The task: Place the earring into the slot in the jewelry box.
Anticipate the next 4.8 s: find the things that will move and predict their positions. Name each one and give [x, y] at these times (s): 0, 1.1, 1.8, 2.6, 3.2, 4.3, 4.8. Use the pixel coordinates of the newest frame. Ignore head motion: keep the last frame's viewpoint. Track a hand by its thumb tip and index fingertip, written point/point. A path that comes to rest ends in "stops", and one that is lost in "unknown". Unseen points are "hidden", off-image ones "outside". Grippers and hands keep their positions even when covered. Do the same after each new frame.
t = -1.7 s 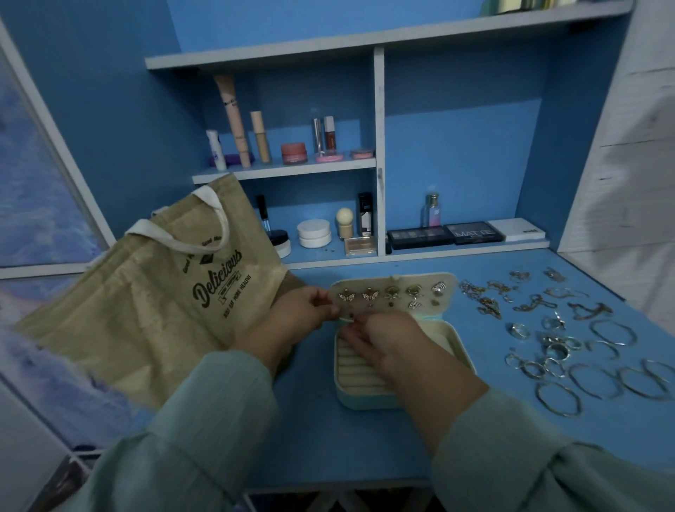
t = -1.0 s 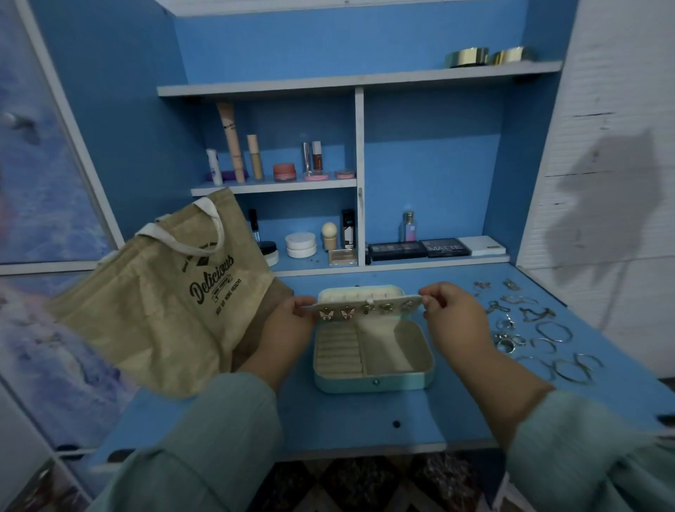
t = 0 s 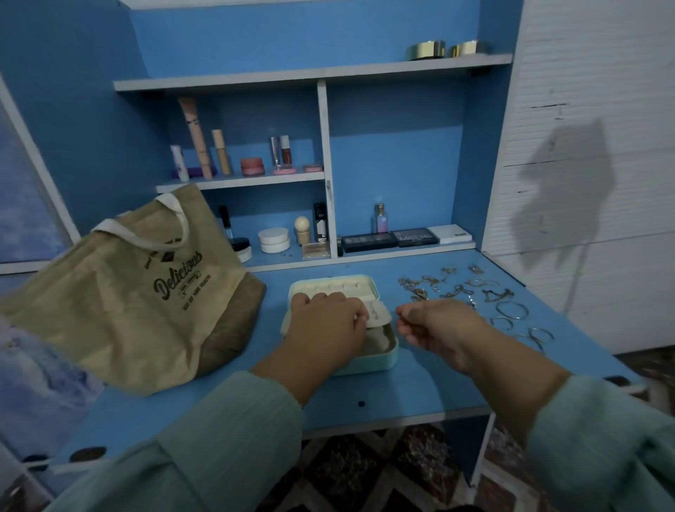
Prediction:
jewelry box's hinged earring panel: [372, 314] hidden hidden hidden hidden [361, 312] [342, 321]
small stud earring: hidden hidden hidden hidden hidden [403, 261] [350, 294]
left hand: [362, 307]/[365, 309] [428, 274]/[440, 275] [435, 281]/[430, 285] [432, 260]/[431, 265] [418, 264]/[425, 262] [402, 260]/[412, 254] [348, 289]/[351, 287]
right hand: [401, 312]/[393, 315] [486, 288]/[479, 287] [481, 281]/[475, 282] [469, 260]/[456, 258] [450, 262]/[450, 265] [415, 263]/[412, 266] [378, 302]/[375, 311]

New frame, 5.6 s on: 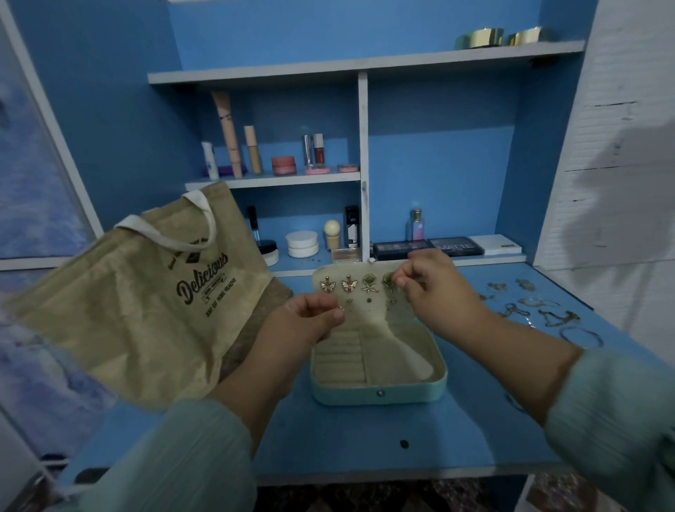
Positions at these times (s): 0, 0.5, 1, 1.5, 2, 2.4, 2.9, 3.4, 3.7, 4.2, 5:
jewelry box's hinged earring panel: [366, 295] [364, 285] [364, 286] [364, 286] [364, 287] [364, 289] [369, 307] [375, 317] [378, 320] [380, 324] [379, 325]
small stud earring: [341, 308] hidden hidden hidden [330, 299] [330, 299] hidden hidden hidden hidden hidden
left hand: [344, 312]/[340, 300] [346, 311]/[349, 306] [351, 310]/[350, 310] [350, 307]/[351, 308] [349, 305]/[320, 291] [350, 307]/[312, 274] [359, 305]/[338, 317] [343, 314]/[333, 321] [341, 316]/[332, 324] [337, 321]/[333, 326] [337, 323]/[336, 323]
right hand: [398, 278]/[393, 286] [389, 268]/[385, 275] [392, 269]/[387, 276] [392, 269]/[387, 277] [392, 269]/[387, 277] [402, 261]/[395, 268] [386, 257]/[378, 266] [362, 290]/[349, 293] [352, 297]/[339, 294] [353, 306]/[338, 301] [349, 310]/[337, 306]

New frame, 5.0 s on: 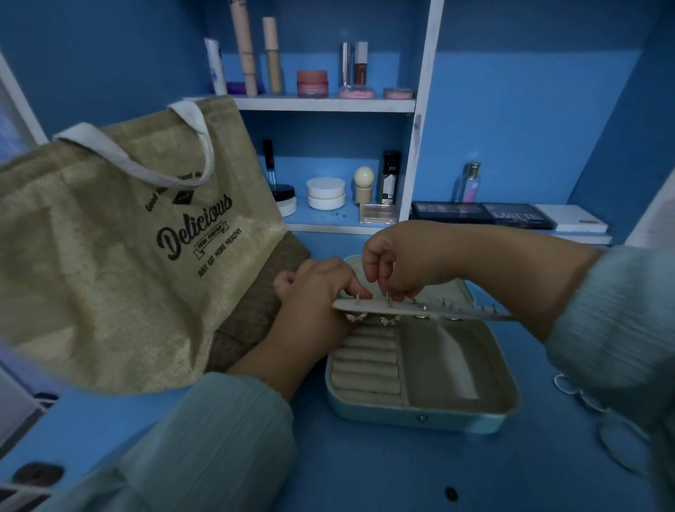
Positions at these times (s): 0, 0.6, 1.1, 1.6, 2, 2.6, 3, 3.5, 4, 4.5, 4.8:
jewelry box's hinged earring panel: [420, 311] [420, 311] [421, 311] [422, 310] [420, 309] [417, 284] [417, 285] [456, 291] [485, 320] [484, 342] [479, 340]
left hand: [365, 302]/[365, 303] [366, 301]/[364, 304] [360, 300]/[364, 304] [363, 299]/[365, 304] [368, 299]/[362, 305] [384, 282]/[358, 260] [384, 289]/[356, 259] [463, 245]/[466, 221] [491, 305]/[476, 297] [508, 330]/[470, 328] [579, 304]/[533, 298]
right hand: [383, 287]/[369, 282] [384, 285]/[367, 285] [381, 293]/[378, 298] [384, 290]/[379, 296] [380, 293]/[376, 299] [454, 224]/[448, 244] [486, 284]/[486, 280] [496, 286]/[510, 277] [512, 335]/[525, 327] [569, 325]/[569, 332] [650, 313]/[648, 323]

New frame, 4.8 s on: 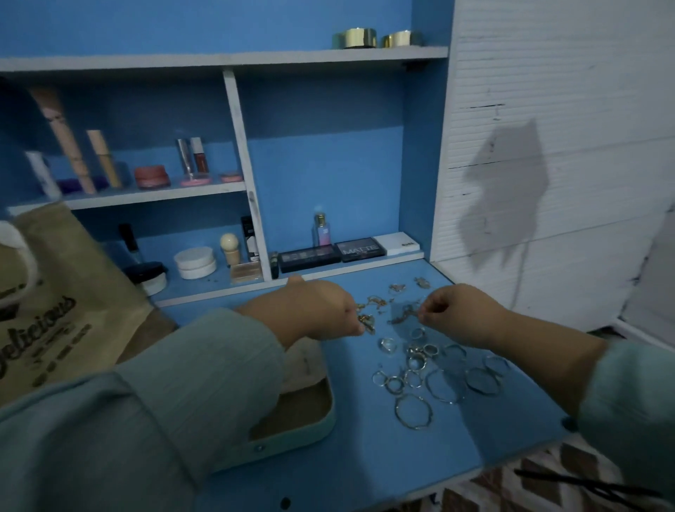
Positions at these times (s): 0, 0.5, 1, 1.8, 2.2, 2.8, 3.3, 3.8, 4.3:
jewelry box's hinged earring panel: [303, 365] [303, 365] [303, 365] [303, 365] [303, 365] [303, 365] [303, 365] [276, 370] [258, 320]
left hand: [368, 319]/[349, 321] [391, 288]/[398, 289] [394, 289]/[393, 294] [364, 276]/[365, 281] [363, 278]/[364, 284] [365, 275]/[360, 282] [341, 299]/[341, 302] [269, 344]/[269, 347] [247, 333]/[243, 335]
right hand: [416, 311]/[419, 318] [444, 305]/[435, 302] [444, 311]/[437, 311] [401, 267]/[393, 269] [397, 279]/[394, 280] [392, 275]/[397, 273] [360, 314]/[361, 312] [318, 356]/[320, 366] [298, 296]/[296, 304]

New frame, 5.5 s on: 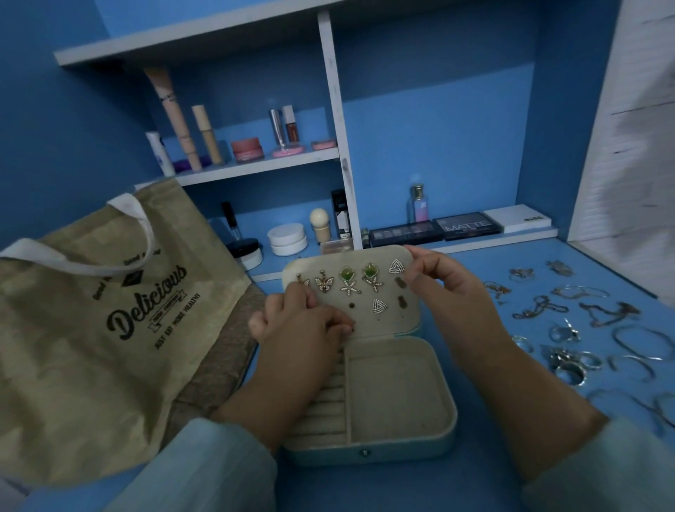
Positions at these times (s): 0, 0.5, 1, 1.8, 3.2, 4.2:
jewelry box's hinged earring panel: [356, 290] [361, 291] [364, 304] [369, 323] stops
left hand: [353, 312]/[351, 309] [351, 326]/[327, 272] [352, 321]/[313, 276] [346, 322]/[311, 304] stops
right hand: [403, 272]/[407, 281] [400, 277]/[402, 288] [423, 253]/[420, 257] [346, 313]/[342, 320] [349, 319]/[349, 328] [347, 320]/[347, 329]

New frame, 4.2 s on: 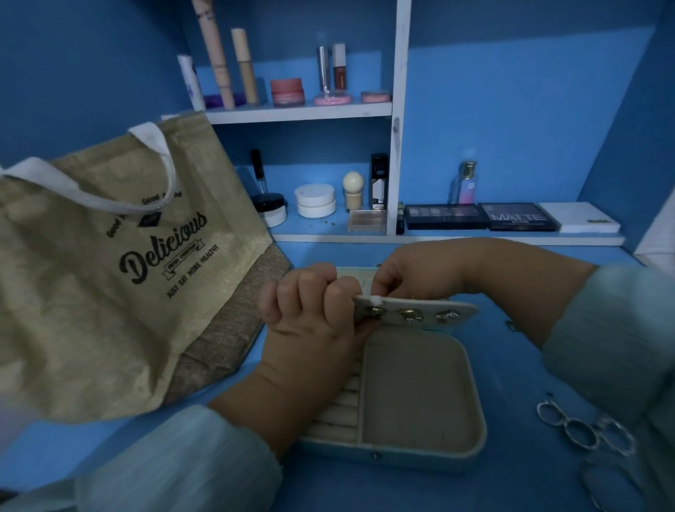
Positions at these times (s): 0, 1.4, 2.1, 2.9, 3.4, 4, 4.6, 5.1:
jewelry box's hinged earring panel: [397, 310] [408, 334] [429, 391] stops
left hand: [378, 304]/[340, 282] [371, 339]/[373, 333] [506, 293]/[489, 299] [546, 258]/[545, 264] [538, 260]/[533, 268] [508, 268]/[509, 269] [555, 259]/[542, 258] [532, 263]/[516, 266]
right hand: [373, 303]/[373, 313] [481, 352]/[478, 346] [607, 311]/[604, 326] [630, 305]/[618, 307] [629, 316]/[609, 312] [540, 309]/[526, 302] [570, 324]/[555, 324] [512, 365]/[495, 365]

